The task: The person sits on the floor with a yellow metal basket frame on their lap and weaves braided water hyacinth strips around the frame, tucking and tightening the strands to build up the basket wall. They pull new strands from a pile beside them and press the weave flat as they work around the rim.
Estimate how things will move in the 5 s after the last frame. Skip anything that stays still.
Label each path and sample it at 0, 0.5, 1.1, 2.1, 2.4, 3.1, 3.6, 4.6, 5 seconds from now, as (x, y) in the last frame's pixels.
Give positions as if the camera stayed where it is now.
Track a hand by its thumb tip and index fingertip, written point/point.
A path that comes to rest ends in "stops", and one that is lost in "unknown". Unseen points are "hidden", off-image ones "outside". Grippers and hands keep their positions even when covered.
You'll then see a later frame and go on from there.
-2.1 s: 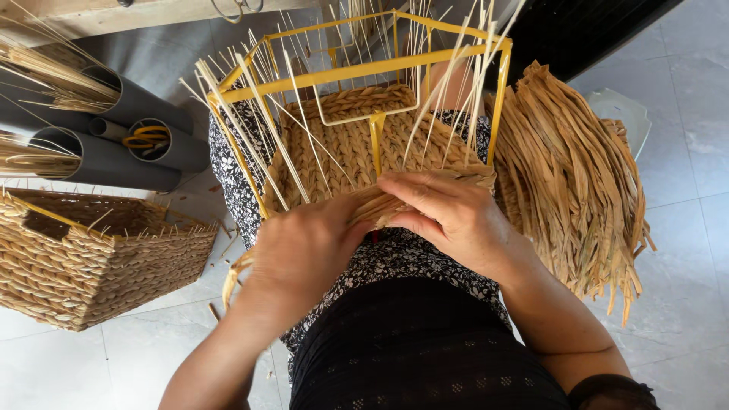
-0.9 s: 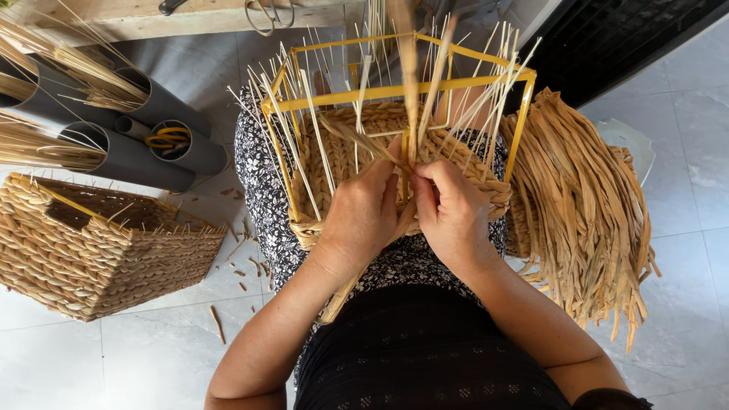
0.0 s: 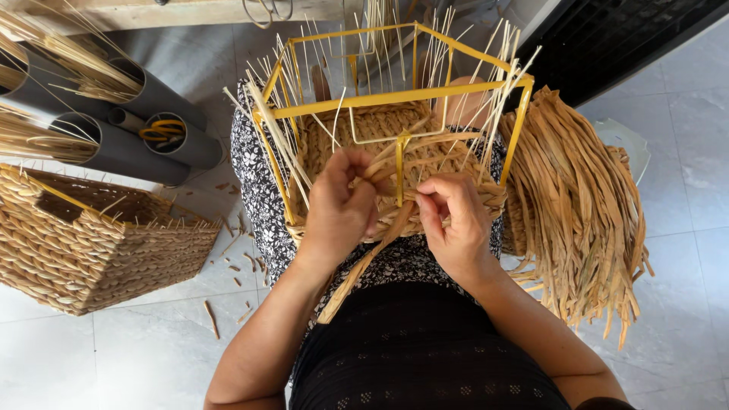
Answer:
water hyacinth weaving strips: (382, 177) (350, 222) (355, 204) (324, 206) (322, 203) (316, 204) (301, 200) (294, 180) (306, 102)
left hand: (366, 187)/(373, 170) (319, 215)/(338, 204) (331, 218)/(315, 201) (319, 247)/(310, 236) (437, 233)/(438, 205) (437, 220)/(447, 169) (395, 228)/(383, 203) (357, 193)/(359, 184) (356, 180)/(380, 175)
right hand: (418, 192)/(425, 183) (427, 218)/(438, 189) (408, 235)/(416, 181) (454, 214)/(483, 173) (498, 178)/(505, 160) (504, 153)/(502, 146) (477, 176)/(473, 165) (387, 193)/(394, 182) (403, 181)/(395, 168)

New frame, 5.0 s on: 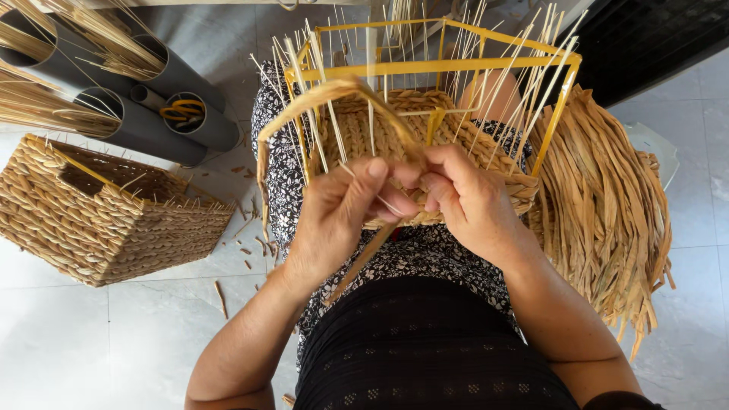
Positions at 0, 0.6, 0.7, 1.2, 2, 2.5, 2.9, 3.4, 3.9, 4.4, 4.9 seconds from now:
water hyacinth weaving strips: (336, 91) (370, 204) (370, 205) (353, 208) (360, 170) (379, 186) (358, 188) (354, 202) (353, 201) (309, 185) (301, 212)
left hand: (383, 173)/(405, 169) (355, 202)/(341, 187) (351, 205)/(337, 196) (387, 223)/(368, 205) (384, 202)/(371, 194) (406, 232)/(402, 223) (350, 196)/(342, 186) (339, 216)/(328, 192) (344, 213)/(355, 186) (358, 223)/(347, 202) (351, 171)/(362, 148)
right hand: (426, 176)/(419, 163) (405, 182)/(414, 175) (407, 180)/(416, 175) (430, 172)/(430, 160) (400, 182)/(405, 175) (403, 177)/(398, 172) (388, 191)/(388, 173) (395, 174)/(404, 176) (400, 201)/(397, 179) (373, 190)/(377, 179) (387, 175)/(384, 167)

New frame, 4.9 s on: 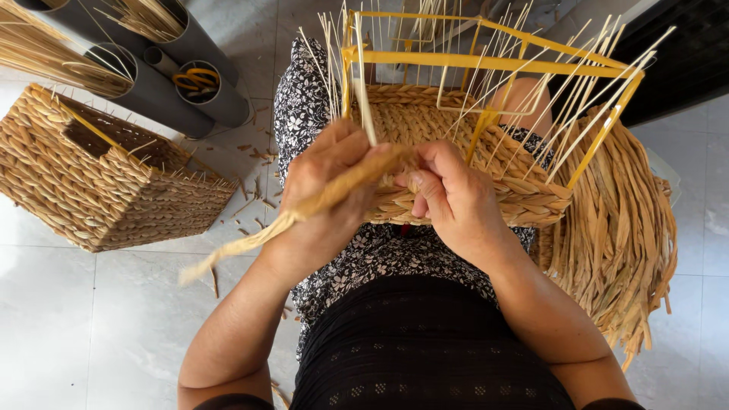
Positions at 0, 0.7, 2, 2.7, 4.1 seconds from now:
water hyacinth weaving strips: (325, 198) (318, 161) (357, 191) (333, 172) (341, 198)
left hand: (385, 163)/(398, 141) (351, 180)/(324, 116) (360, 222)/(348, 198) (385, 208)/(384, 195) (384, 229)/(400, 212)
right hand: (412, 171)/(411, 162) (393, 177)/(389, 163) (374, 194)/(373, 177) (380, 185)/(375, 168) (409, 134)/(408, 137)

